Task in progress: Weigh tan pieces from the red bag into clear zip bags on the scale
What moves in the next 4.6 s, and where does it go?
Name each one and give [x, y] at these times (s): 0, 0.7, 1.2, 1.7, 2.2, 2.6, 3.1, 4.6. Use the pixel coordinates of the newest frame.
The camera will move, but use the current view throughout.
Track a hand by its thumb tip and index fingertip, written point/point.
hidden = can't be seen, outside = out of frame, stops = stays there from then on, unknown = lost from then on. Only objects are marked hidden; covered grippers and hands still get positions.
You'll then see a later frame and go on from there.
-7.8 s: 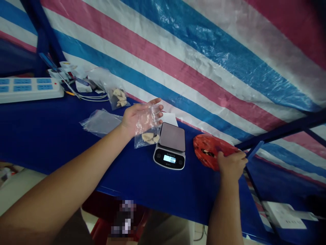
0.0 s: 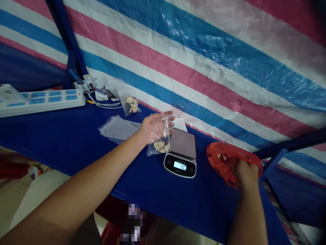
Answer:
clear zip bag with tan pieces: [159, 138] [161, 142] [163, 146] [164, 142] [185, 143] stops
handful of tan and dark pieces: hidden [221, 138] [193, 125] [225, 143] [217, 155] [217, 154] hidden hidden
left hand: [164, 114]/[173, 113] [176, 134]/[186, 125] [183, 151]/[186, 139] [182, 138]/[188, 125] [199, 168]/[212, 154] [183, 126]/[175, 127] [170, 120]/[157, 127] [170, 124]/[159, 128]

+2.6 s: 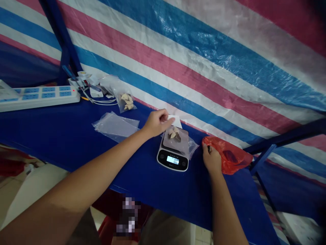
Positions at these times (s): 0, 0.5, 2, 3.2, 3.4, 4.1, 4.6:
oblong tan piece: hidden hidden [203, 152] [186, 148] stops
left hand: [175, 121]/[167, 123] [163, 116]/[151, 123] [164, 120]/[153, 124] stops
right hand: [204, 144]/[205, 153] [206, 142]/[212, 153] [206, 151]/[203, 157] [203, 150]/[206, 145] [204, 149]/[205, 145] [205, 152]/[205, 150] [197, 153]/[198, 153]

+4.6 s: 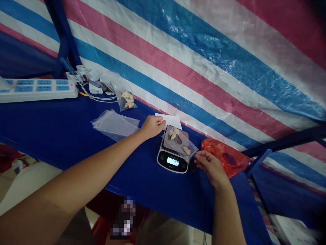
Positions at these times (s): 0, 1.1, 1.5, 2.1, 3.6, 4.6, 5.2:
small dark brown piece: [193, 167] [191, 167] [198, 158] [195, 156] [185, 147] stops
left hand: [165, 121]/[154, 125] [165, 122]/[155, 125] [165, 122]/[155, 125] [168, 125]/[157, 128] [165, 116]/[157, 118] [164, 119]/[160, 120] [164, 120]/[160, 121]
right hand: [197, 156]/[198, 155] [191, 168]/[193, 171] [198, 160]/[196, 159] [195, 157]/[199, 164] [203, 150]/[213, 161] [231, 162]/[225, 166] [214, 152]/[213, 152]

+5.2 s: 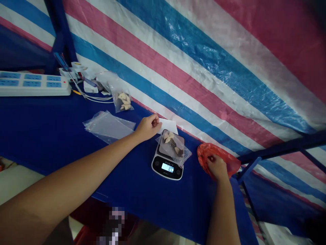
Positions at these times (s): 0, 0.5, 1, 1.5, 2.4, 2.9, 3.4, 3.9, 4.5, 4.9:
flat dark brown piece: hidden hidden [210, 159] [211, 158] [207, 155] [189, 161] [176, 155] stops
left hand: [161, 124]/[157, 125] [161, 125]/[157, 126] [161, 125]/[157, 126] [161, 126]/[157, 126] [161, 126]/[157, 126] [165, 129]/[159, 130] [165, 128]/[160, 130] [160, 118]/[153, 120] [159, 118]/[149, 122] [148, 106]/[156, 117]
right hand: [208, 158]/[207, 157] [212, 157]/[212, 156] [215, 159]/[215, 158] [216, 158]/[217, 159] [211, 158]/[212, 155] [193, 161]/[194, 161] [189, 153]/[190, 156] [202, 152]/[213, 163] [196, 151]/[206, 161] [207, 152]/[211, 162]

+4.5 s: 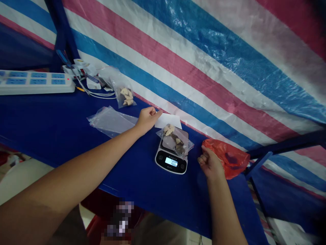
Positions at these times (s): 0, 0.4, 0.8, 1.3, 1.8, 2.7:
clear zip bag with tan pieces: [175, 139] [175, 139] [175, 139] [175, 139] [175, 139] [185, 141]
left hand: [162, 112]/[152, 117] [150, 100]/[159, 112] [152, 108]/[149, 114] [153, 101]/[153, 108] [163, 110]/[150, 116] [181, 147]/[183, 145]
right hand: [201, 146]/[211, 156] [213, 146]/[216, 157] [213, 149]/[220, 160] [202, 144]/[204, 150] [194, 146]/[205, 154] [194, 145]/[204, 153]

